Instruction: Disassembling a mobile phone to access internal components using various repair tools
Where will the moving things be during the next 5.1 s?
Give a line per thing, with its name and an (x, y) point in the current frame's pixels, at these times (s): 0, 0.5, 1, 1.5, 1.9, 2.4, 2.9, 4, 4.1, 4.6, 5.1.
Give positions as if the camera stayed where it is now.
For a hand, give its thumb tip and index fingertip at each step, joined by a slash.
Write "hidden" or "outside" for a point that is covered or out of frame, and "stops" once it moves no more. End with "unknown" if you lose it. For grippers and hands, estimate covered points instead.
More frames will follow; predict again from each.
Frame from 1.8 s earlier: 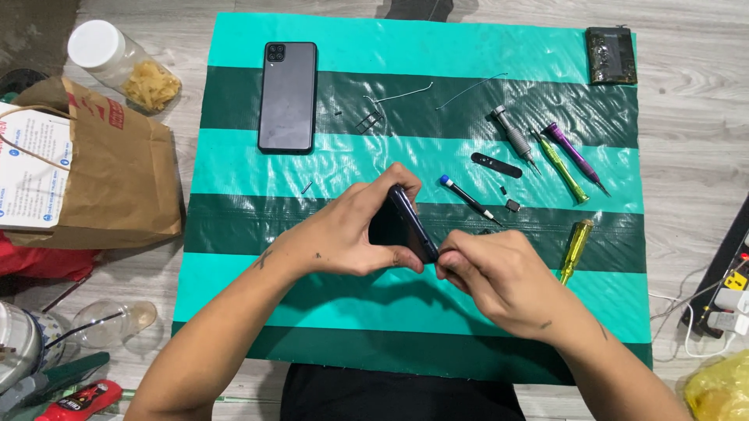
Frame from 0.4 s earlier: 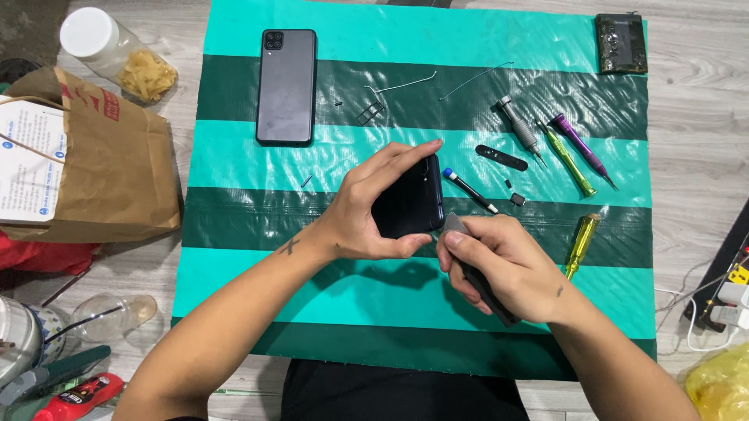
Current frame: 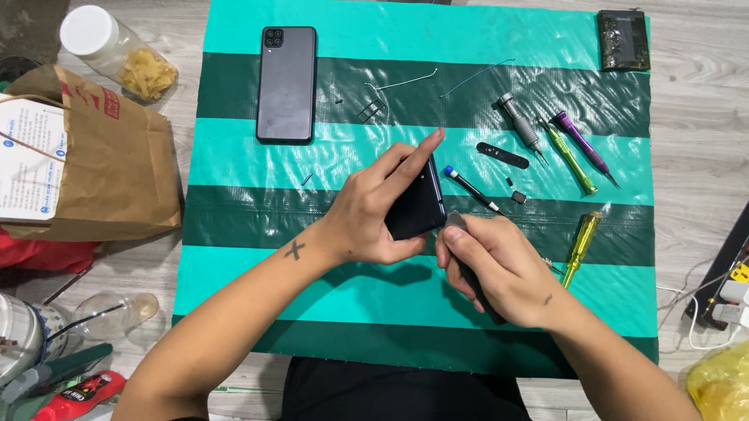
dark phone back cover: (431, 196) (433, 201) (436, 208) (435, 206) (418, 190) (407, 193) (439, 227) (390, 189) (387, 188) (387, 187) (403, 198)
phone screen assembly with orange ribbon cable: (412, 206) (418, 210) (419, 215) (420, 214) (397, 195) (384, 197) (414, 230) (371, 194) (369, 196) (369, 195) (381, 203)
black-handled pry knife: (474, 275) (467, 271) (469, 274) (457, 252) (480, 245) (413, 246) (413, 246) (413, 246) (421, 244) (471, 233) (481, 247)
left hand: (429, 234)/(436, 136) (422, 233)/(446, 137) (425, 239)/(456, 143) (431, 236)/(457, 141) (426, 247)/(433, 137) (408, 231)/(431, 151) (440, 273)/(461, 182) (402, 233)/(402, 132) (407, 238)/(394, 133) (417, 235)/(401, 128) (428, 248)/(415, 142)
right hand: (451, 230)/(445, 277) (445, 231)/(444, 277) (445, 241)/(451, 286) (439, 242)/(441, 285) (468, 216)/(457, 255) (429, 232)/(429, 213) (421, 258)/(460, 262) (424, 235)/(435, 220) (421, 261)/(416, 230) (441, 231)/(429, 218) (440, 242)/(431, 231)

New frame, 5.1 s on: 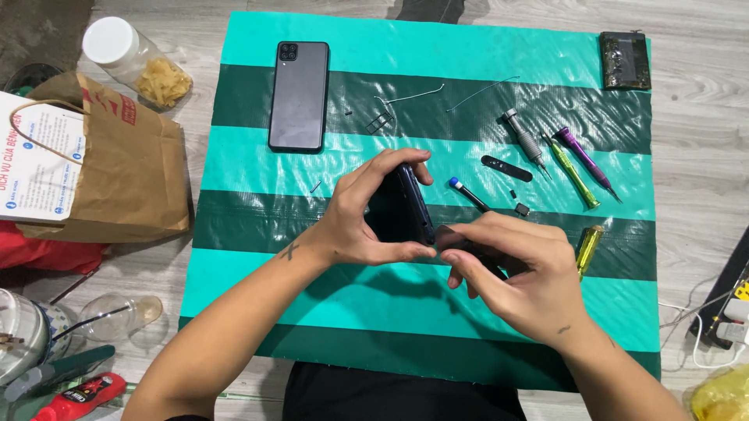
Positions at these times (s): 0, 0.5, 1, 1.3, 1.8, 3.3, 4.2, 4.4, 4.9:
dark phone back cover: (414, 205) (421, 209) (429, 209) (432, 211) (442, 237) (423, 240) (431, 253) (431, 259) (441, 274)
phone screen assembly with orange ribbon cable: (393, 209) (399, 213) (405, 214) (408, 217) (415, 241) (400, 244) (413, 260) (413, 265) (421, 272)
black-handled pry knife: (489, 254) (494, 263) (498, 261) (498, 264) (496, 282) (487, 264) hidden hidden (533, 237)
left hand: (438, 254)/(427, 152) (441, 260)/(423, 161) (448, 259)/(436, 157) (445, 262)/(446, 161) (441, 284)/(469, 186) (411, 272)/(468, 203) (432, 289)/(472, 208) (432, 306)/(473, 217) (440, 320)/(468, 250)
right hand: (449, 248)/(441, 237) (455, 249)/(449, 255) (457, 255)/(448, 264) (456, 257)/(448, 268) (456, 281)/(455, 300) (440, 274)/(437, 257) (470, 297)/(444, 264) (474, 308)/(439, 270) (463, 300)/(463, 296)

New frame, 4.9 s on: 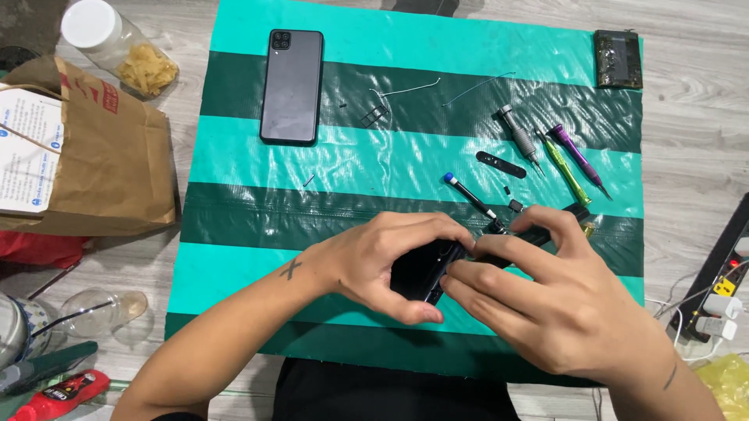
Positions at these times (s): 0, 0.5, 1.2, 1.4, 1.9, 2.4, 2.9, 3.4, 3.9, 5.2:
dark phone back cover: (441, 271) (437, 268) (426, 251) (425, 251) (427, 257) (398, 229) (349, 185) (325, 150) (272, 83) (319, 76)
phone screen assembly with orange ribbon cable: (418, 269) (413, 261) (402, 245) (402, 244) (405, 249) (429, 315) (429, 315) (431, 313) (459, 250) (520, 192)
black-handled pry knife: (536, 235) (539, 230) (512, 253) (516, 257) (520, 245) (507, 232) (496, 237) (486, 243) stops
left hand: (440, 317)/(469, 247) (412, 340)/(463, 233) (421, 308)/(461, 219) (423, 308)/(460, 218) (427, 312)/(459, 228) (414, 274)/(451, 198) (312, 124)/(378, 108) (275, 88)/(322, 66) (188, 59)/(211, 42) (471, 353)/(486, 282)
right hand: (465, 298)/(464, 294) (474, 292)/(444, 275) (474, 302)/(443, 276) (470, 305)/(440, 275) (456, 318)/(442, 296) (460, 281)/(448, 272) (453, 267)/(442, 243) (430, 353)/(408, 274) (493, 225)/(427, 216) (517, 199)/(513, 178)

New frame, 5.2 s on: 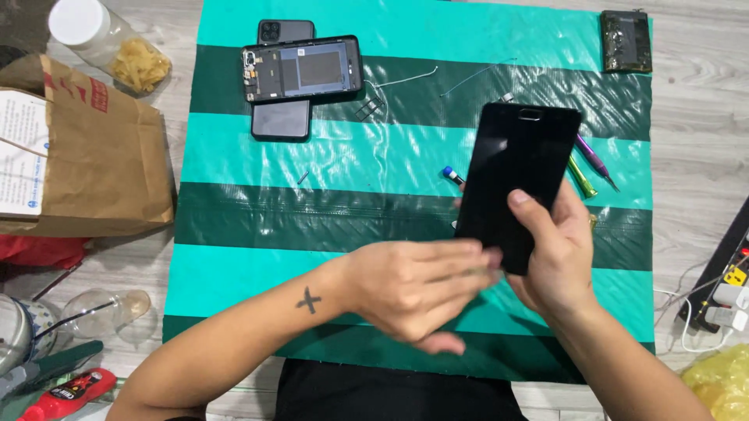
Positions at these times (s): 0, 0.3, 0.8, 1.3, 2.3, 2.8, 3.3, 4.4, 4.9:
dark phone back cover: (302, 69) (302, 69) (297, 70) (377, 118) (438, 270) (423, 258) (412, 266) (409, 273) (300, 58)
phone screen assembly with orange ribbon cable: (515, 187) (407, 258) (395, 247) (404, 246) stops
left hand: (464, 357)/(480, 282) (281, 166)/(308, 210) (274, 104)/(242, 23) (339, 159)/(318, 57) (364, 272)/(400, 155) (355, 263)/(400, 141) (366, 258)/(429, 166) (363, 242)/(432, 165) (265, 74)/(218, 10)
right hand: (513, 194)/(510, 171) (415, 275)/(394, 263) (419, 270)/(389, 253) (488, 204)/(518, 141) (517, 257)/(482, 234) (501, 263)/(476, 232) (477, 276)/(475, 214) (490, 290)/(453, 229) (476, 214)/(462, 199)

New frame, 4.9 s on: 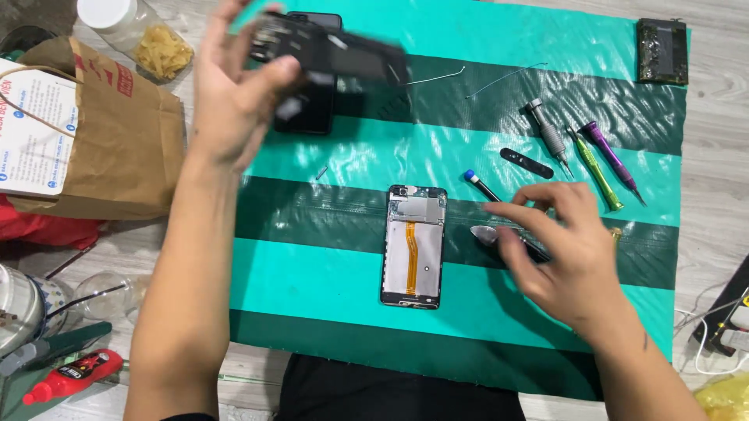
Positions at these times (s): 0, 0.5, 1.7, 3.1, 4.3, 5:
dark phone back cover: (330, 53) (298, 37) (285, 61) stops
black precision screwdriver: (534, 248) hidden (552, 249) (445, 224) (420, 234) (428, 232)
left hand: (294, 67)/outside (293, 72)/(239, 19) (427, 255)/(447, 194) (416, 264)/(433, 217) (419, 259)/(428, 218) (409, 244)/(436, 215)
right hand: (502, 223)/(488, 207) (462, 246)/(453, 221) (541, 263)/(566, 262) (431, 241)/(446, 202) (401, 245)/(421, 222) (415, 244)/(421, 221)

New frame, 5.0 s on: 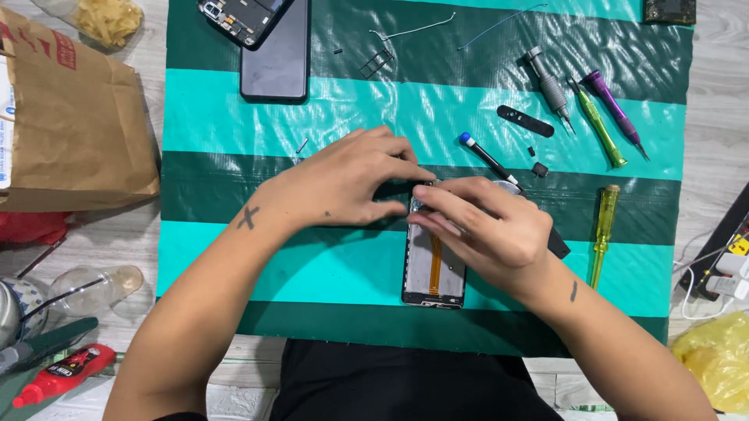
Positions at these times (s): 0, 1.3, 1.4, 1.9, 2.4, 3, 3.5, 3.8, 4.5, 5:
black precision screwdriver: (431, 205) (418, 200) (420, 200) (414, 197) (413, 193) (398, 126) (407, 144) stops
gray precision screwdriver: (550, 89) (550, 89) (550, 89) (550, 89) (550, 89) (544, 82) (449, 191) (444, 190) (522, 134) (490, 207)
left hand: (406, 216)/(433, 183) (424, 221)/(455, 189) (424, 223)/(454, 191) (418, 217)/(474, 161) (438, 223)/(474, 146) (389, 137)/(387, 104) (440, 199)/(410, 189) (428, 198)/(401, 200) (406, 201)/(349, 212) (470, 217)/(466, 200)
right hand: (414, 218)/(420, 192) (412, 216)/(424, 195) (413, 216)/(425, 195) (421, 207)/(420, 190) (418, 204)/(418, 188) (544, 96)/(552, 76) (465, 204)/(456, 182) (458, 191)/(451, 175) (522, 152)/(528, 131) (491, 189)/(468, 191)

